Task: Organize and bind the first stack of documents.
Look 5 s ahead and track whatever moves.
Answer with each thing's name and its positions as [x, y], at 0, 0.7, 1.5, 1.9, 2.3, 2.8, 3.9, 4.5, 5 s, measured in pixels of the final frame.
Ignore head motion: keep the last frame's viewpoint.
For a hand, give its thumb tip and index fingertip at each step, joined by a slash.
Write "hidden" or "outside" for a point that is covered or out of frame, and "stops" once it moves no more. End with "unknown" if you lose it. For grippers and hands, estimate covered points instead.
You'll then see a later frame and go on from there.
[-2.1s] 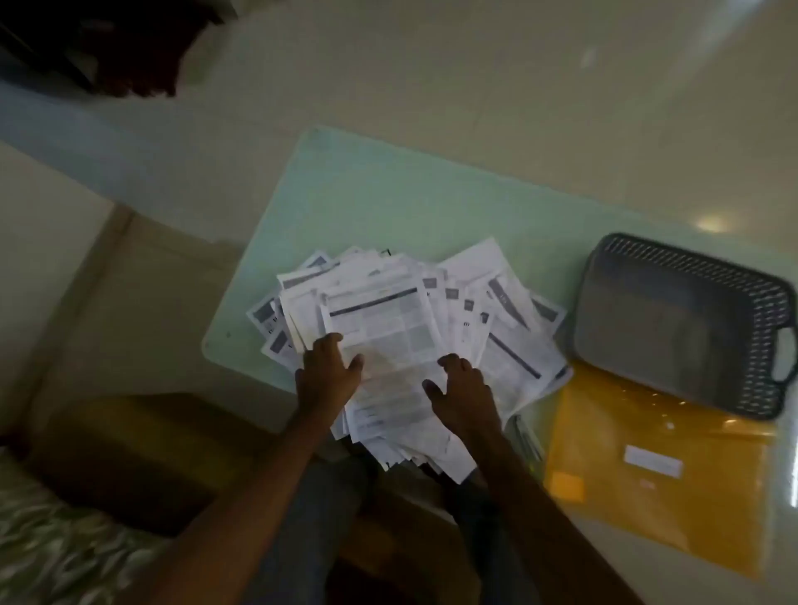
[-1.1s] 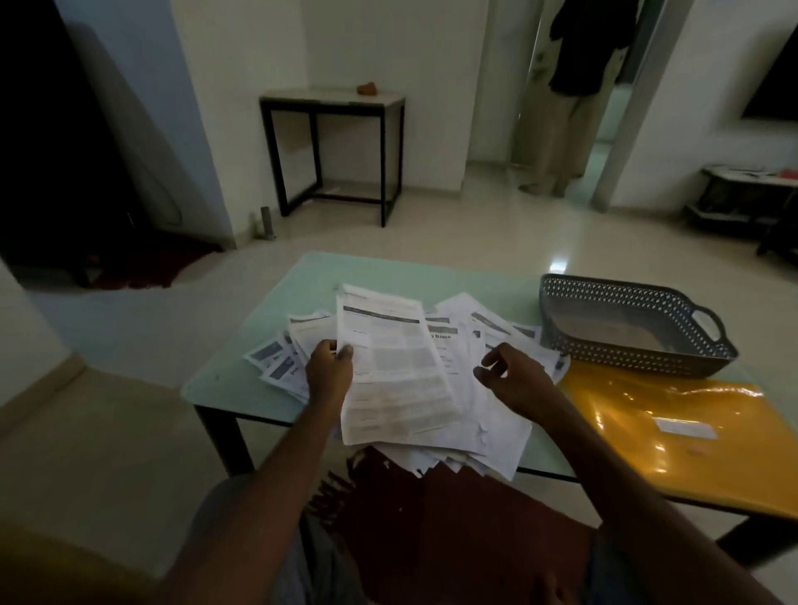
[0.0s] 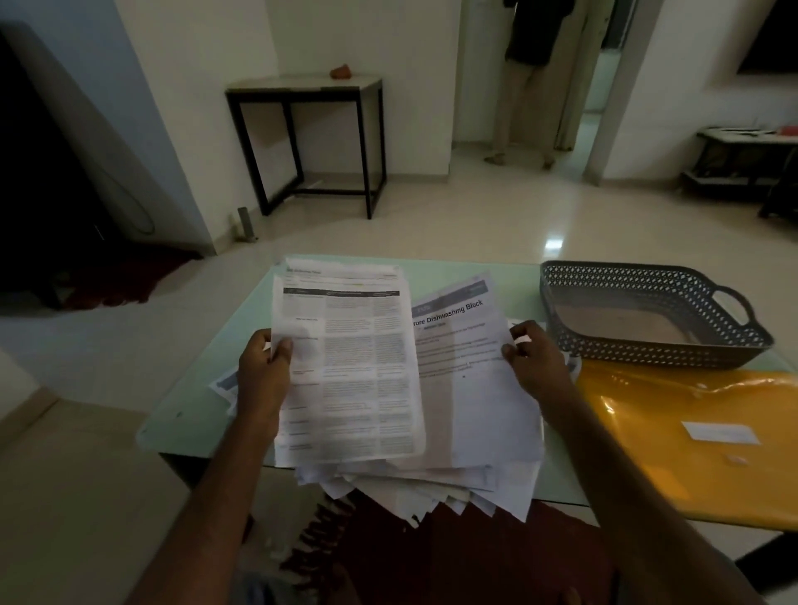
stack of printed documents with a table and dark header bar: [347, 364] [349, 359] [372, 363] [342, 365] [348, 367] [372, 368] [367, 373] [356, 377] [361, 378]
left hand: [288, 340]/[288, 336] [304, 345]/[290, 332] [324, 343]/[314, 333] [296, 342]/[286, 331] [302, 344]/[293, 330] [321, 347]/[314, 335] [318, 347]/[311, 334] [307, 348]/[300, 333] [309, 346]/[301, 332]
right hand: [505, 347]/[506, 342] [447, 361]/[475, 364] [458, 364]/[455, 337] [447, 379]/[479, 369] [477, 391]/[496, 368] [462, 360]/[468, 359] [482, 353]/[488, 348] [454, 392]/[497, 367] [502, 361]/[511, 358]

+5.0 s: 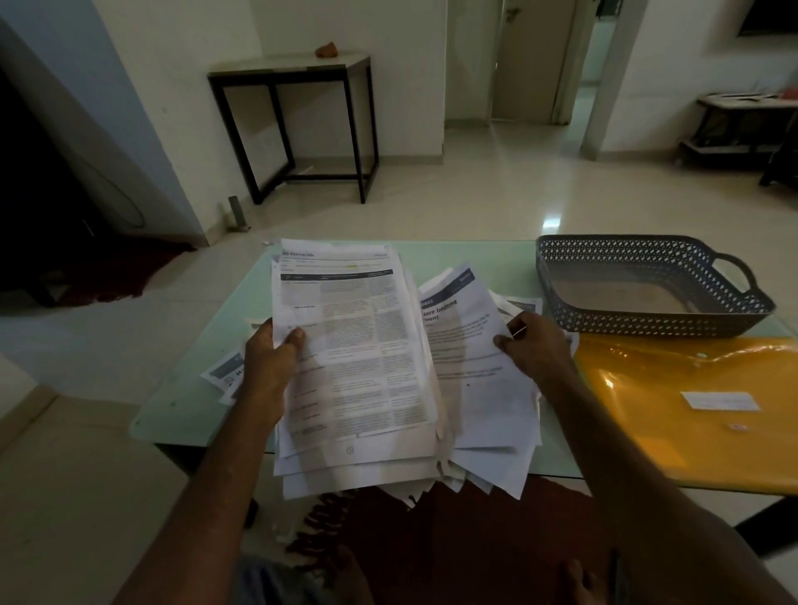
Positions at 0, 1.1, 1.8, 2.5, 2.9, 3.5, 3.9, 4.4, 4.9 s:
stack of printed documents with a table and dark header bar: [355, 359] [354, 351] [358, 348] [365, 352] [375, 350] [366, 351] [367, 358] [379, 361] [348, 337]
left hand: [300, 329]/[292, 315] [298, 324]/[290, 309] [303, 326]/[295, 312] [308, 325]/[300, 315] [324, 326]/[311, 311] [316, 328]/[304, 311] [316, 332]/[305, 315] [323, 330]/[314, 318] [297, 316]/[280, 311]
right hand: [497, 337]/[507, 333] [470, 369]/[513, 337] [441, 341]/[444, 337] [438, 342]/[443, 353] [531, 364]/[545, 354] [530, 321]/[529, 315] [497, 321]/[510, 325] [443, 338]/[438, 331] [411, 325]/[409, 322]

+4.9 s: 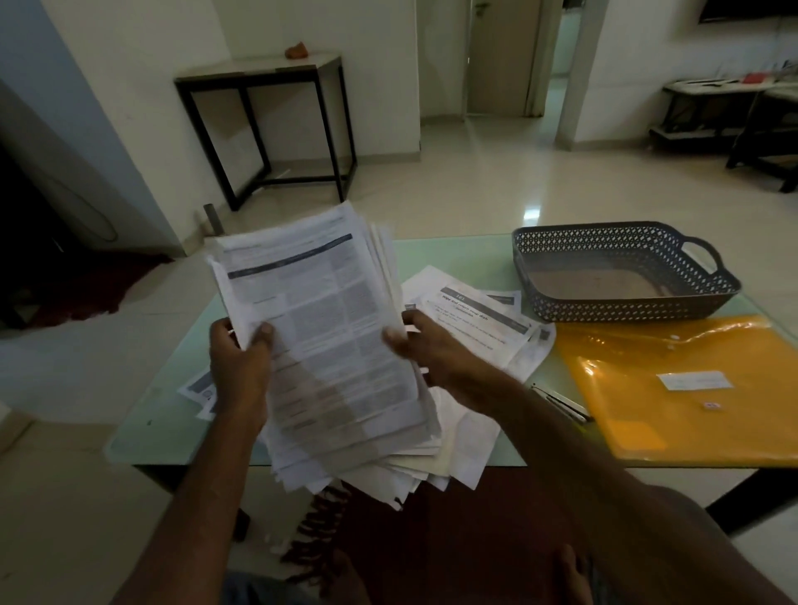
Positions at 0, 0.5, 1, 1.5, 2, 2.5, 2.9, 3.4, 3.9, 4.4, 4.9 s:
stack of printed documents with a table and dark header bar: [324, 343] [421, 249] [470, 269] [468, 312] [472, 266] [425, 310] [401, 286] [433, 303] [395, 250] [415, 310] [429, 316]
left hand: [271, 325]/[254, 321] [376, 291]/[361, 278] [414, 326]/[408, 317] [430, 368]/[422, 365] [418, 327]/[401, 317] [388, 351]/[377, 342] [347, 315]/[336, 312] [320, 291]/[311, 274] [328, 302]/[351, 305] [381, 335]/[367, 327] [396, 359]/[383, 357]
right hand: [385, 327]/[385, 324] [466, 287]/[468, 266] [489, 313]/[491, 295] [476, 342]/[479, 338] [482, 334]/[488, 320] [444, 354]/[453, 347] [449, 310]/[488, 234] [417, 258]/[386, 229] [456, 272]/[462, 258] [435, 344]/[445, 343] [451, 354]/[472, 349]

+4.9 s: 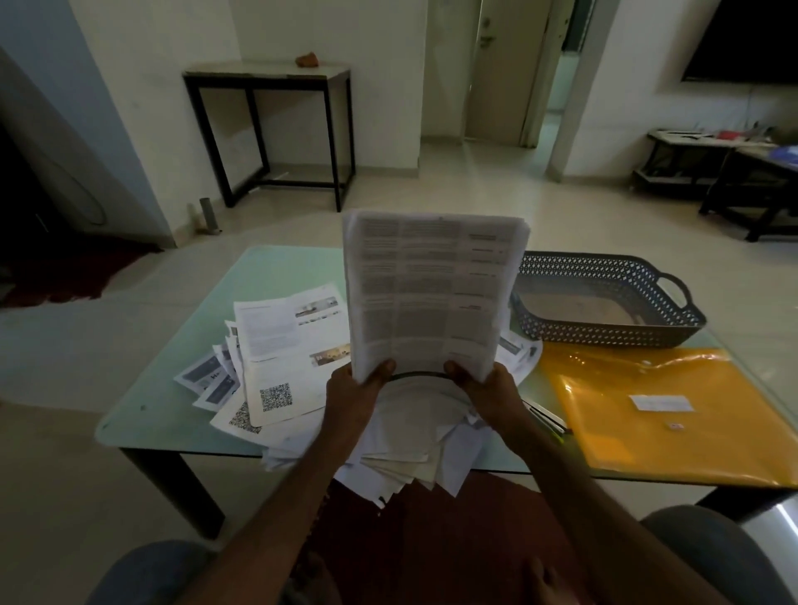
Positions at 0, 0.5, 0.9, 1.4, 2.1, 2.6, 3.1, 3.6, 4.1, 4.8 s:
stack of printed documents with a table and dark header bar: [428, 324] [426, 325] [403, 294] [386, 290] [374, 279] [381, 280] [398, 281] [394, 282] [397, 282] [396, 292]
small silver and yellow-green stapler: [547, 419] [547, 419] [541, 416] [524, 408] [503, 344] [502, 348] [477, 363] [475, 361] [479, 359] [515, 402]
left hand: [394, 362]/[382, 360] [393, 359]/[381, 352] [366, 338]/[357, 335] [358, 337]/[344, 336] [351, 328]/[334, 326] [354, 329]/[341, 325] [364, 334]/[352, 326] [366, 333]/[354, 328] [370, 334]/[356, 329] [363, 337]/[350, 335]
right hand: [445, 362]/[463, 359] [443, 365]/[455, 355] [520, 406]/[546, 389] [527, 421]/[538, 396] [485, 349]/[487, 319] [484, 343]/[494, 356] [454, 359]/[471, 349] [457, 350]/[455, 352] [464, 346]/[462, 351] [499, 419]/[508, 396]

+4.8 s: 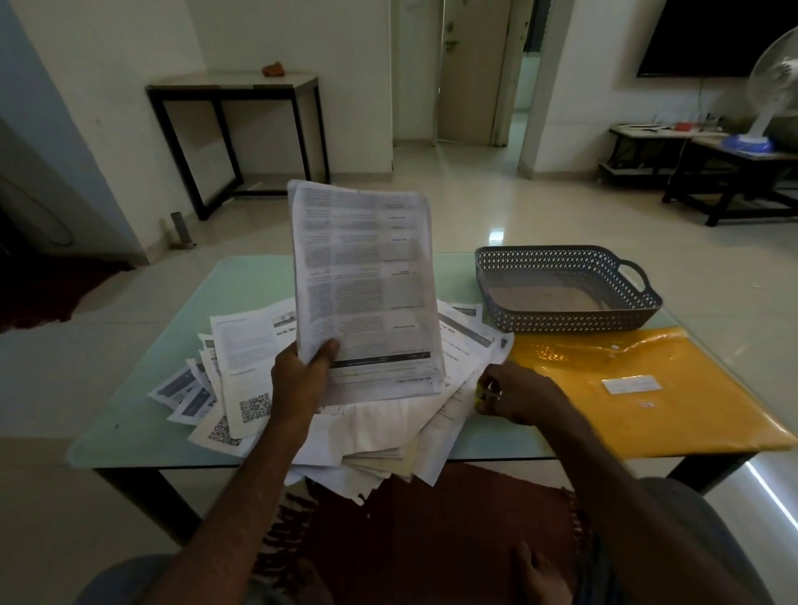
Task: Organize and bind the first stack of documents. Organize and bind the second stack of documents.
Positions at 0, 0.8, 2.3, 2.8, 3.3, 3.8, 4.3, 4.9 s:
stack of printed documents with a table and dark header bar: [367, 293] [487, 297] [549, 291] stops
stack of documents with photos and a QR code: [252, 362] [252, 362] [252, 362] [279, 355] [291, 356] [271, 316] [261, 309] [287, 322]
small silver and yellow-green stapler: [487, 392] [501, 404] stops
left hand: [336, 338]/[324, 338] [389, 254]/[375, 251] [377, 288]/[378, 292] [268, 373]/[247, 363] [252, 376]/[227, 360] [241, 336]/[241, 326] [221, 334]/[217, 322] [245, 341]/[243, 328]
right hand: [474, 409]/[482, 386] [552, 249]/[545, 240] [459, 323]/[461, 320] [368, 371]/[378, 364] [350, 372]/[367, 358] [353, 333]/[358, 351] [337, 392]/[376, 362] [392, 329]/[391, 317]

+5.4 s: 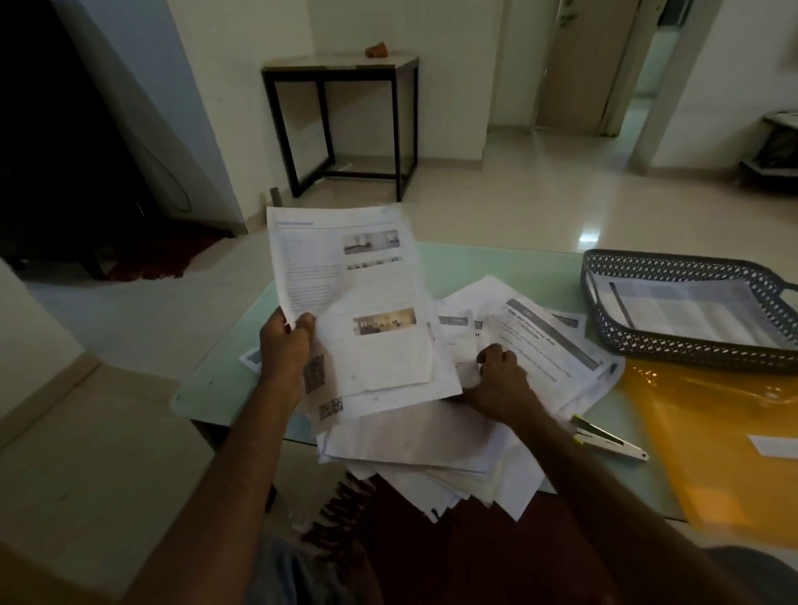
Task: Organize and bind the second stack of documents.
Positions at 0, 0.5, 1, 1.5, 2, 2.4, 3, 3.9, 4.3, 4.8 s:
stack of documents with photos and a QR code: [357, 309] [366, 315] [393, 317] [360, 306] [394, 323] [346, 307] [405, 333] [361, 322] [400, 330] [326, 295]
left hand: [308, 315]/[304, 303] [316, 318]/[313, 305] [338, 314]/[335, 300] [313, 313]/[308, 301] [337, 317]/[334, 303] [298, 311]/[294, 299] [353, 319]/[351, 304] [310, 312]/[306, 297] [347, 315]/[343, 300] [282, 311]/[276, 293]
right hand: [441, 390]/[479, 366] [500, 349]/[512, 340] [474, 318]/[464, 330] [492, 368]/[509, 349] [472, 321]/[474, 336] [474, 385]/[510, 353] [470, 330]/[467, 334] [513, 332]/[515, 331] [477, 314]/[475, 315] [473, 402]/[486, 360]

